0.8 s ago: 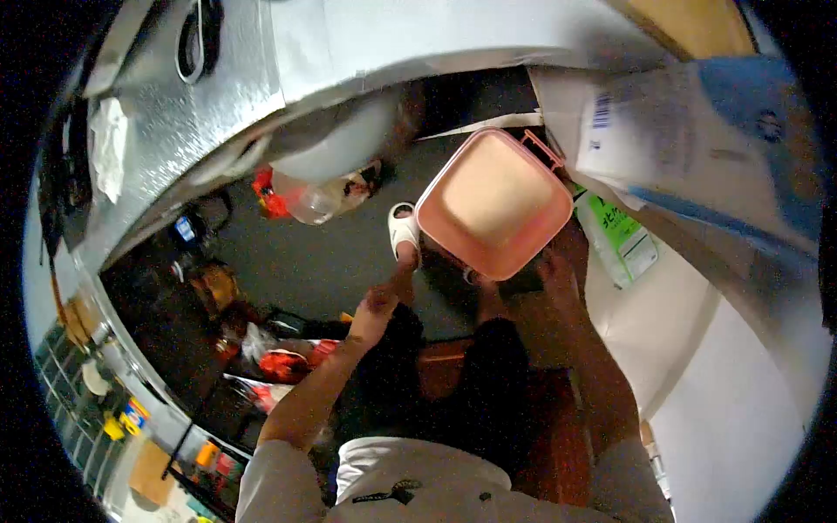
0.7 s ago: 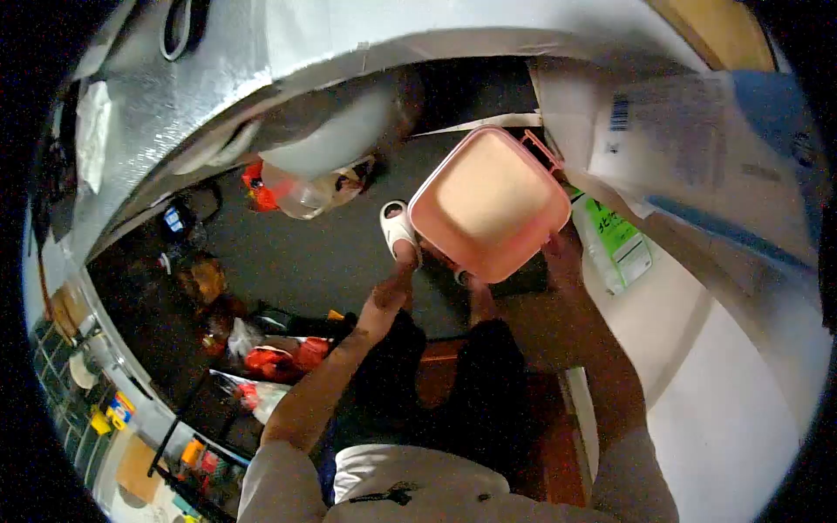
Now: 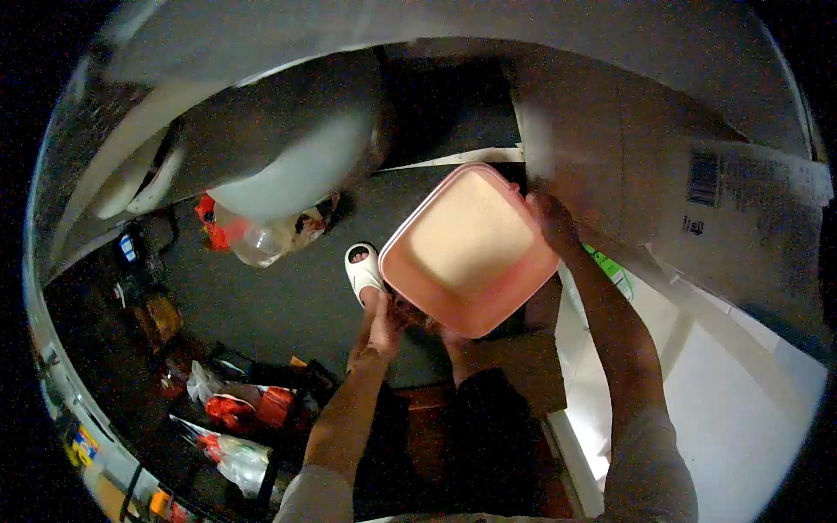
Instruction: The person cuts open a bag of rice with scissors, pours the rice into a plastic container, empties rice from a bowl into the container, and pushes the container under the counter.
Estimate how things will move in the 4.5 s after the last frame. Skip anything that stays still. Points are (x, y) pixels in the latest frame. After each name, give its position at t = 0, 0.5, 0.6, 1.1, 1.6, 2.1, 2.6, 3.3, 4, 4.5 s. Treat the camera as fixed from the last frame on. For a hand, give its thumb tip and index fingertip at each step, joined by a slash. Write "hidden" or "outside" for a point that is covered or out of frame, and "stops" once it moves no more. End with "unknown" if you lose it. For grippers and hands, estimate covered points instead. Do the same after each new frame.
pink plastic rice container: (468, 250) (467, 251) (467, 251) (467, 253) (455, 255) (474, 171) (467, 136) (477, 121) (472, 129) (477, 123)
left hand: (387, 293)/(406, 288) (424, 291)/(423, 287) (428, 292)/(424, 288) (421, 298)/(404, 294) (423, 304)/(416, 303) (472, 240)/(477, 236) (484, 202)/(494, 196) (450, 183)/(443, 176) (473, 179)/(465, 175) (469, 251)/(440, 236)
right hand: (528, 201)/(530, 207) (518, 205)/(518, 182) (521, 209)/(519, 188) (525, 209)/(526, 188) (499, 197)/(494, 182) (490, 92)/(503, 83) (458, 58)/(469, 48) (535, 119)/(544, 109) (515, 86)/(525, 72) (473, 215)/(473, 188)

